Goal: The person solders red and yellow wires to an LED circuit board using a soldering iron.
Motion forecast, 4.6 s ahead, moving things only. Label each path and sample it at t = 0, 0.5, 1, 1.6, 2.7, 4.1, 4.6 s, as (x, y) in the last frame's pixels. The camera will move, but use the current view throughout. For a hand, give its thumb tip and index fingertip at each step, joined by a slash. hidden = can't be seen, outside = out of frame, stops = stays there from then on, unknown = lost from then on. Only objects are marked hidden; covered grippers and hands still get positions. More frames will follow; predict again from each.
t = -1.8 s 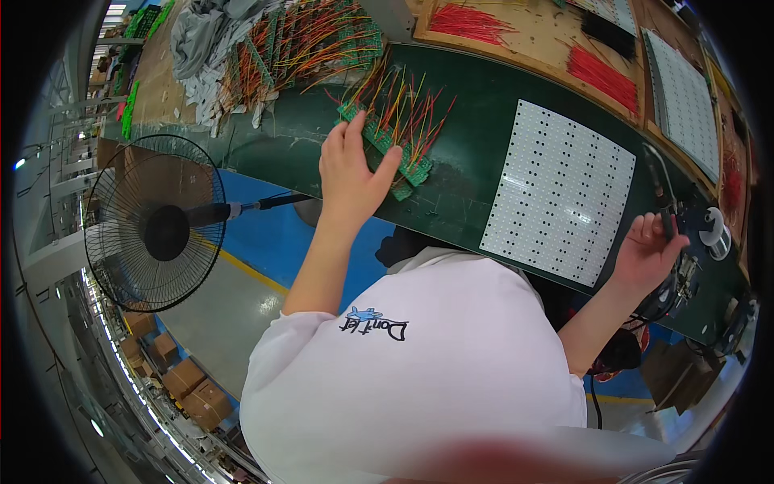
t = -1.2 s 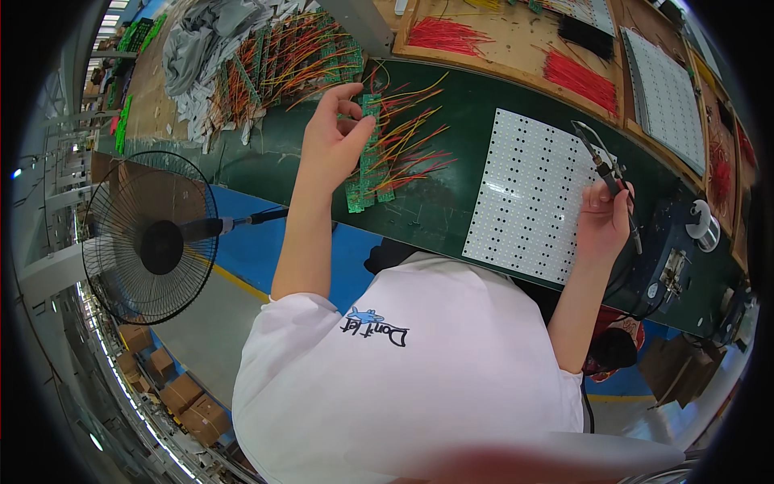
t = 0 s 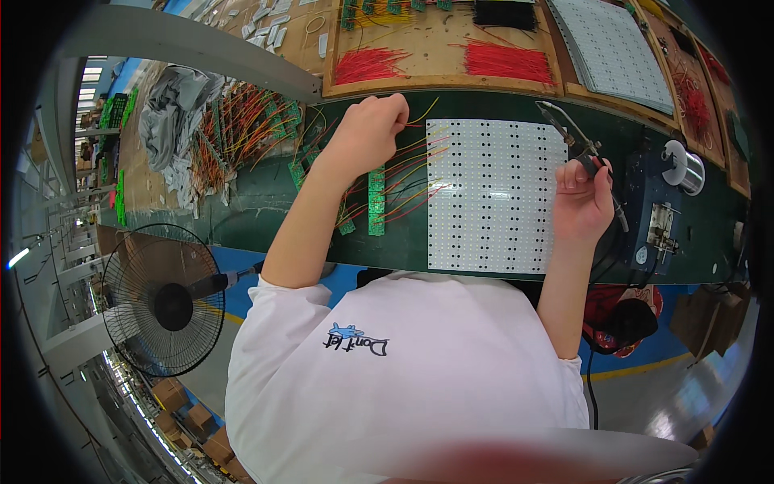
soldering iron with solder feed tube: (589, 163) (562, 162) (579, 185) (579, 89) (537, 129) (531, 126) (542, 129)
green circuit strip with wires: (376, 179) (371, 182) (377, 203) (373, 209) (379, 213) (380, 217) (370, 215)
left hand: (393, 125)/(394, 117) (374, 116)/(395, 108) (415, 130)/(424, 132) (447, 125)/(447, 123) (442, 127)/(440, 124) (443, 126)/(440, 123) (443, 138)/(440, 131)
right hand: (608, 172)/(598, 160) (581, 169)/(567, 163) (594, 196)/(589, 188) (592, 72)/(582, 72) (528, 125)/(537, 118) (523, 126)/(531, 114) (544, 126)/(551, 113)

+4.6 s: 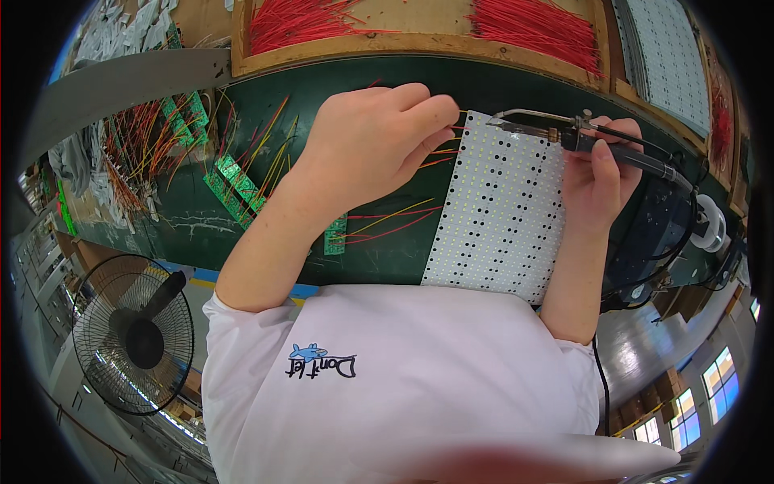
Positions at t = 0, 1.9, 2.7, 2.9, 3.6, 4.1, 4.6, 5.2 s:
soldering iron with solder feed tube: (590, 144) (573, 139) (588, 133) (584, 132) (580, 137) (594, 175) (584, 169) (584, 142)
green circuit strip with wires: (335, 232) (335, 235) (337, 235) (338, 202) (338, 202) (351, 169) (343, 131) (342, 89)
green circuit strip with wires: (248, 191) (248, 191) (248, 191) (248, 191) (240, 193) (234, 213) stops
green circuit strip with wires: (230, 203) (230, 203) (230, 203) (230, 203) (221, 219) (223, 240) stops
left hand: (442, 131)/(439, 121) (437, 117)/(432, 110) (436, 118)/(431, 108) (377, 104)/(362, 97) (298, 227)/(276, 199) (371, 204)/(365, 174) (341, 117)/(331, 77) (341, 91)/(342, 62)
right hand: (596, 143)/(607, 124) (568, 137)/(581, 119) (595, 129)/(599, 112) (598, 127)/(600, 113) (597, 136)/(595, 123) (608, 175)/(607, 156) (597, 168)/(597, 150) (597, 139)/(595, 123)

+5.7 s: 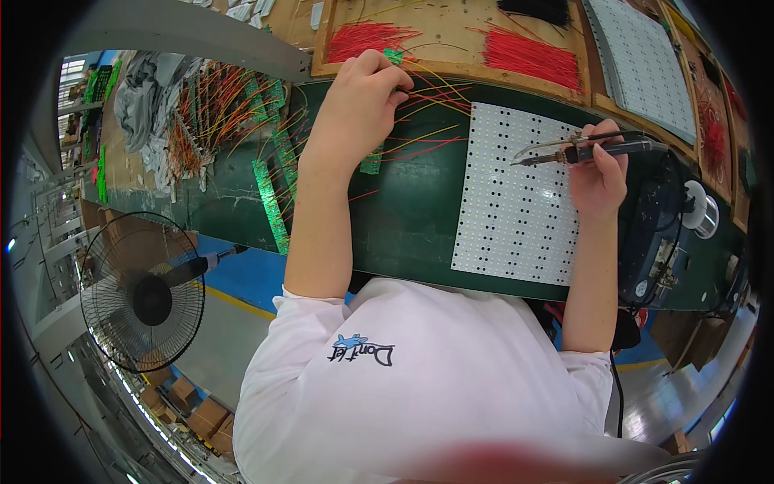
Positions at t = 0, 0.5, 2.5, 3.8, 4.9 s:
green circuit strip with wires: (375, 152) (383, 126) (381, 166) (385, 144) (380, 172)
left hand: (397, 96)/(404, 83) (389, 87)/(397, 78) (437, 101)/(440, 88) (406, 84)/(396, 79) (430, 102)/(446, 95)

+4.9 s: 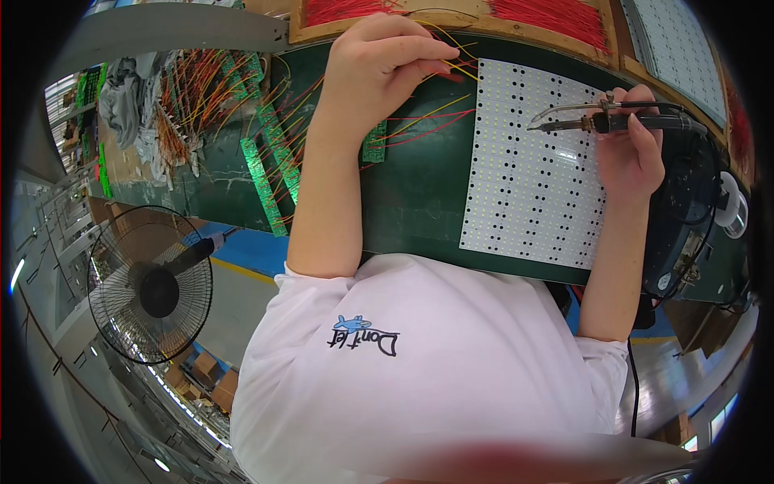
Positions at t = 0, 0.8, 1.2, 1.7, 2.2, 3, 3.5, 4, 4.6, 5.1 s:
soldering iron with solder feed tube: (612, 122) (601, 92) (583, 88) (586, 85) (573, 81) (572, 80) (592, 86) (581, 96) (573, 90) (570, 88)
green circuit strip with wires: (376, 139) (383, 153) (390, 158) (394, 156) (394, 158) (395, 158) (396, 156) (383, 156) stops
left hand: (432, 55)/(450, 47) (455, 74)/(465, 65) (455, 72)/(464, 66) (462, 68)/(468, 63) (460, 70)/(466, 65) (461, 71)/(466, 64) (474, 77)/(473, 70) (462, 75)/(450, 68) stops
right hand: (631, 124)/(624, 104) (608, 87)/(615, 74) (589, 86)/(600, 74) (591, 80)/(599, 67) (576, 80)/(585, 65) (577, 81)/(588, 66) (598, 81)/(603, 66) (592, 97)/(598, 82) (580, 95)/(588, 76) (576, 94)/(586, 75)

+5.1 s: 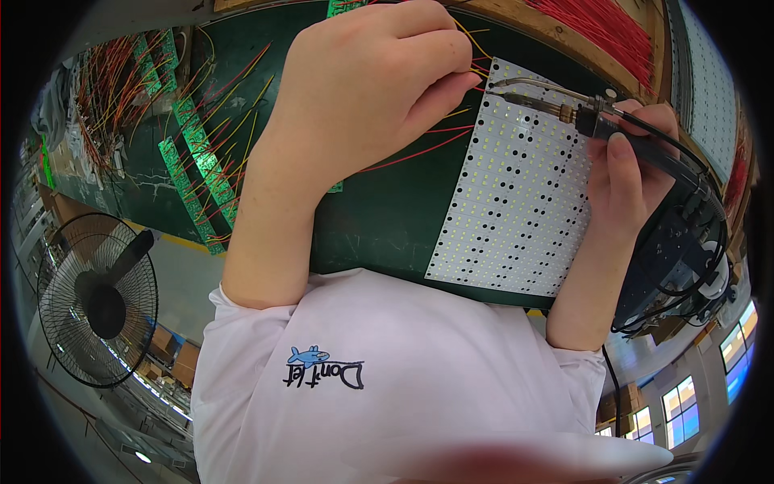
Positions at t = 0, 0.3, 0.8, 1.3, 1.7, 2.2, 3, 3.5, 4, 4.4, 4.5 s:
soldering iron with solder feed tube: (602, 127) (621, 132) (628, 133) (625, 131) (625, 128) (627, 126) (631, 128) (633, 129) (636, 128) stops
green circuit strip with wires: (336, 188) (341, 7) (347, 85) (332, 159) (322, 134) (346, 29) (330, 25) (333, 28) (333, 33) (344, 128) (343, 121)
left hand: (470, 75)/(452, 67) (476, 80)/(453, 71) (380, 82)/(375, 54) (380, 76)/(385, 58) (347, 81)/(344, 56) (366, 105)/(365, 92) (360, 98)/(354, 80) (354, 112)/(335, 95) (340, 107)/(335, 94) (329, 97)/(328, 88) (330, 93)/(325, 88)
right hand: (610, 141)/(625, 118) (636, 142)/(646, 116) (644, 147)/(653, 123) (643, 142)/(650, 114) (645, 139)/(650, 111) (646, 137)/(652, 110) (650, 139)/(654, 116) (653, 142)/(655, 115) (657, 144)/(658, 116) stops

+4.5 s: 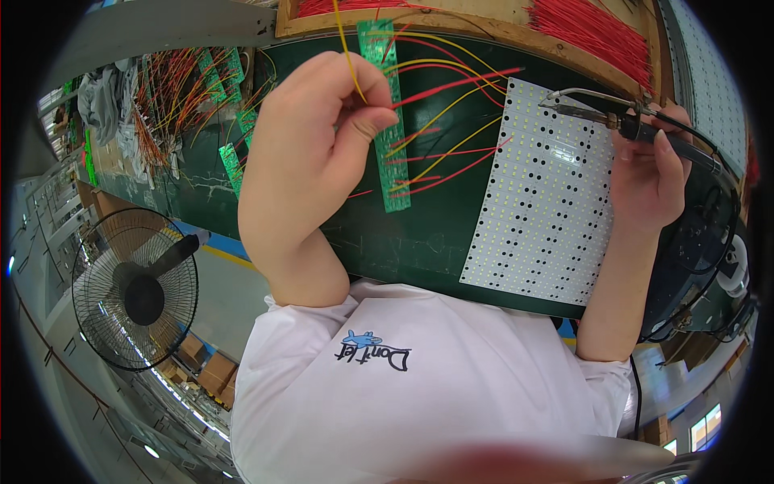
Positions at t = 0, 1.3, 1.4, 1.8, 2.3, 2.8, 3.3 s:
soldering iron with solder feed tube: (642, 131) (642, 159) (640, 158) (619, 143) (616, 138) (605, 135) (603, 133)
green circuit strip with wires: (388, 133) (399, 33) (393, 36) (386, 39) stops
left hand: (377, 111)/(374, 105) (472, 100)/(487, 93) (471, 104)/(482, 96) (467, 106)/(468, 98) stops
right hand: (662, 142)/(659, 113) (659, 171)/(658, 147) (658, 170)/(656, 146) (628, 150)/(640, 126) (624, 143)/(634, 122) (614, 143)/(626, 116) (609, 142)/(623, 113)

